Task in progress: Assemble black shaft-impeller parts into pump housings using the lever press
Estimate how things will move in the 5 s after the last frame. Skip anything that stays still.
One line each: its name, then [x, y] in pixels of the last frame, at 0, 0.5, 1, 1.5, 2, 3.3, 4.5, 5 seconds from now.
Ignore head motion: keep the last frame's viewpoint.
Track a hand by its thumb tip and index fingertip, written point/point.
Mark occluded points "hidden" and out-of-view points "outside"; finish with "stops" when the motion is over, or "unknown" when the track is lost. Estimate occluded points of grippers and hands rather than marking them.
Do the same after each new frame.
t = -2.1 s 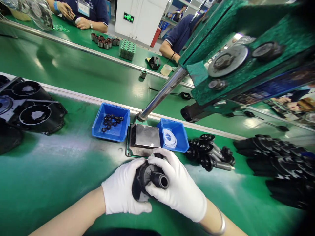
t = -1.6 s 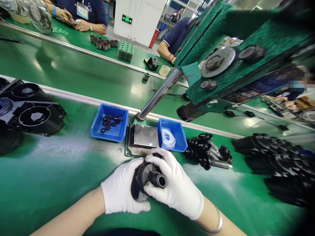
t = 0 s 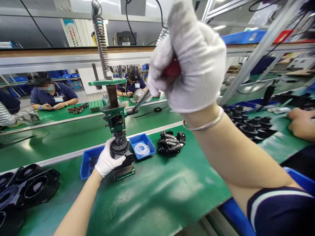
black pump housing with spouted cover: [120, 149] [119, 148] [117, 147] [119, 177] [120, 195] [132, 188] [175, 184] [230, 141]
press lever with red knob: [149, 93] [154, 120] [150, 112] [131, 77] stops
left hand: [125, 156]/[116, 139] [125, 156]/[116, 139] [124, 159]/[115, 140] [123, 193]/[120, 163] [115, 221]/[113, 181] [118, 190]/[123, 180] [163, 189]/[171, 182] unknown
right hand: [180, 24]/[167, 78] [215, 108]/[182, 138] [222, 128]/[188, 147] [164, 126]/[159, 114] [130, 200]/[123, 178] [135, 184]/[131, 175] [181, 196]/[184, 170] [233, 144]/[243, 140]

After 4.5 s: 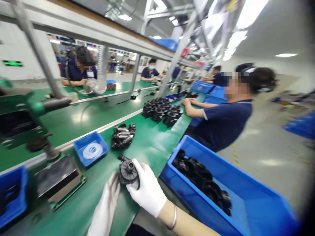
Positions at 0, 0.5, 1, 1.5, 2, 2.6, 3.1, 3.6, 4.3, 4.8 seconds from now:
black pump housing with spouted cover: [129, 173] [164, 124] [170, 120] [169, 122] [169, 122] [169, 122] [169, 122] [169, 122] [169, 122] hidden
black shaft-impeller rotor: hidden hidden hidden hidden [126, 143] [85, 198] [81, 202] [76, 200] [66, 222] [45, 233]
right hand: [132, 185]/[134, 159] [165, 126]/[170, 122] [167, 117]/[172, 114] [125, 141]/[122, 141] [118, 143]/[111, 143] [98, 203]/[89, 176] [90, 208]/[82, 183] [91, 211]/[85, 184] [85, 218]/[71, 215] [61, 228]/[46, 227]

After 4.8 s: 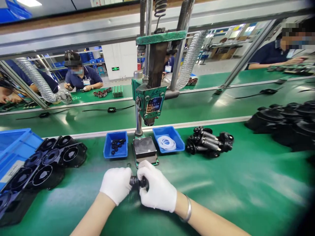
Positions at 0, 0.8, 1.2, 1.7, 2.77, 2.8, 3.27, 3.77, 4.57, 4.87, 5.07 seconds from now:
black shaft-impeller rotor: [136, 182] [143, 169] [143, 168] [147, 170] [147, 168] [147, 168] [148, 168] [153, 160] [160, 155] [161, 155] [160, 152]
small black rubber cap: hidden [120, 140] [124, 166] [130, 168] [134, 165] [134, 165] [134, 166] [127, 164] hidden hidden hidden
left hand: [125, 174]/[124, 178] [124, 143]/[123, 142] [126, 166]/[122, 161] [130, 163]/[129, 168] [141, 176]/[130, 153] [140, 175]/[130, 153] [135, 172]/[127, 155] [126, 163]/[125, 158] [164, 186]/[155, 179] [170, 190]/[160, 183] [166, 185]/[162, 183]
right hand: [147, 187]/[143, 179] [152, 175]/[152, 167] [152, 175]/[153, 165] [157, 181]/[157, 176] [156, 175]/[159, 167] [156, 175]/[159, 167] [158, 175]/[161, 167] [159, 166]/[165, 159] [168, 169]/[172, 159] [169, 170]/[174, 162] [167, 166]/[171, 158]

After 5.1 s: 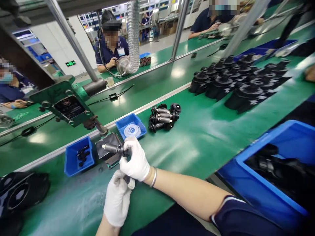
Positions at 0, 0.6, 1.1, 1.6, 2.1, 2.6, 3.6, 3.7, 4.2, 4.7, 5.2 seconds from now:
black shaft-impeller rotor: [115, 149] [108, 171] [103, 179] [103, 175] [104, 174] [105, 174] [106, 175] [107, 171] [110, 165] [109, 164] [121, 171]
small black rubber cap: hidden [91, 181] [88, 182] [88, 179] [89, 179] [90, 179] [91, 180] [93, 176] [99, 168] [97, 166] [107, 172]
open black pump housing: [27, 193] [27, 193] [27, 193] [27, 193] [27, 193] [27, 193] [27, 193] [27, 193] [79, 200] [94, 198] [104, 199]
left hand: [124, 181]/[125, 178] [87, 183]/[93, 176] [85, 178]/[85, 180] [79, 178]/[90, 174] [84, 178]/[89, 170] [89, 183]/[82, 166] [50, 185]/[45, 180] [33, 195]/[26, 191] [82, 205]/[73, 192] [98, 211]/[92, 195] [104, 202]/[100, 203]
right hand: [126, 159]/[125, 151] [118, 170]/[117, 162] [119, 180]/[113, 176] [119, 174]/[115, 169] [119, 175]/[115, 170] [119, 175]/[116, 170] [115, 173]/[116, 169] [113, 171]/[115, 166] [114, 166]/[118, 156] [113, 164]/[117, 154] [125, 174]/[132, 160]

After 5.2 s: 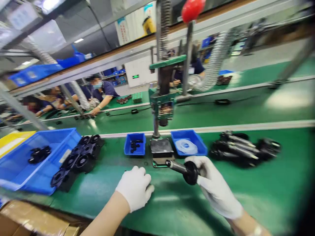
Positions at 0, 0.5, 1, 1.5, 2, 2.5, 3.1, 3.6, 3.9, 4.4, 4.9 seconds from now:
black shaft-impeller rotor: [183, 170] [196, 176] [184, 190] [180, 196] [183, 198] [166, 183] [164, 176] [164, 175] [164, 175] [168, 175] [173, 174]
small black rubber cap: [168, 163] [180, 168] [168, 184] hidden hidden hidden hidden hidden hidden hidden hidden
open black pump housing: [146, 187] [150, 192] [150, 187] [158, 192] [160, 194] [163, 191] [164, 182] [165, 182] [165, 182] [169, 183] [176, 184]
left hand: [152, 187]/[147, 186] [154, 183]/[153, 178] [139, 172]/[144, 170] [155, 188]/[158, 181] [158, 193]/[161, 184] [160, 167]/[162, 165] [170, 193]/[154, 157] [168, 191]/[153, 157] [167, 192]/[153, 157] [181, 196]/[155, 166] [147, 180]/[139, 162]
right hand: [190, 172]/[195, 167] [206, 184]/[211, 176] [194, 197]/[200, 188] [187, 207]/[187, 194] [187, 211]/[185, 196] [166, 190]/[162, 179] [163, 188]/[158, 165] [188, 179]/[180, 176] [184, 170]/[175, 170] [177, 194]/[170, 177] [176, 195]/[166, 181]

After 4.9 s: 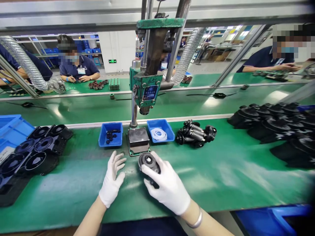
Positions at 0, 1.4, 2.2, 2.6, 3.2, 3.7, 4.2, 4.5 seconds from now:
open black pump housing: [150, 168] [150, 168] [161, 182] [149, 163] [150, 167] stops
left hand: [123, 170]/[115, 152] [154, 176]/[139, 147] [151, 171]/[152, 158] [156, 173]/[142, 149] [154, 174]/[140, 151] stops
right hand: [150, 179]/[143, 168] [179, 156]/[167, 161] [163, 170]/[156, 160] [165, 160]/[155, 151] [182, 141]/[175, 145] [160, 132]/[161, 132] [160, 129]/[160, 129] [160, 130]/[160, 128]

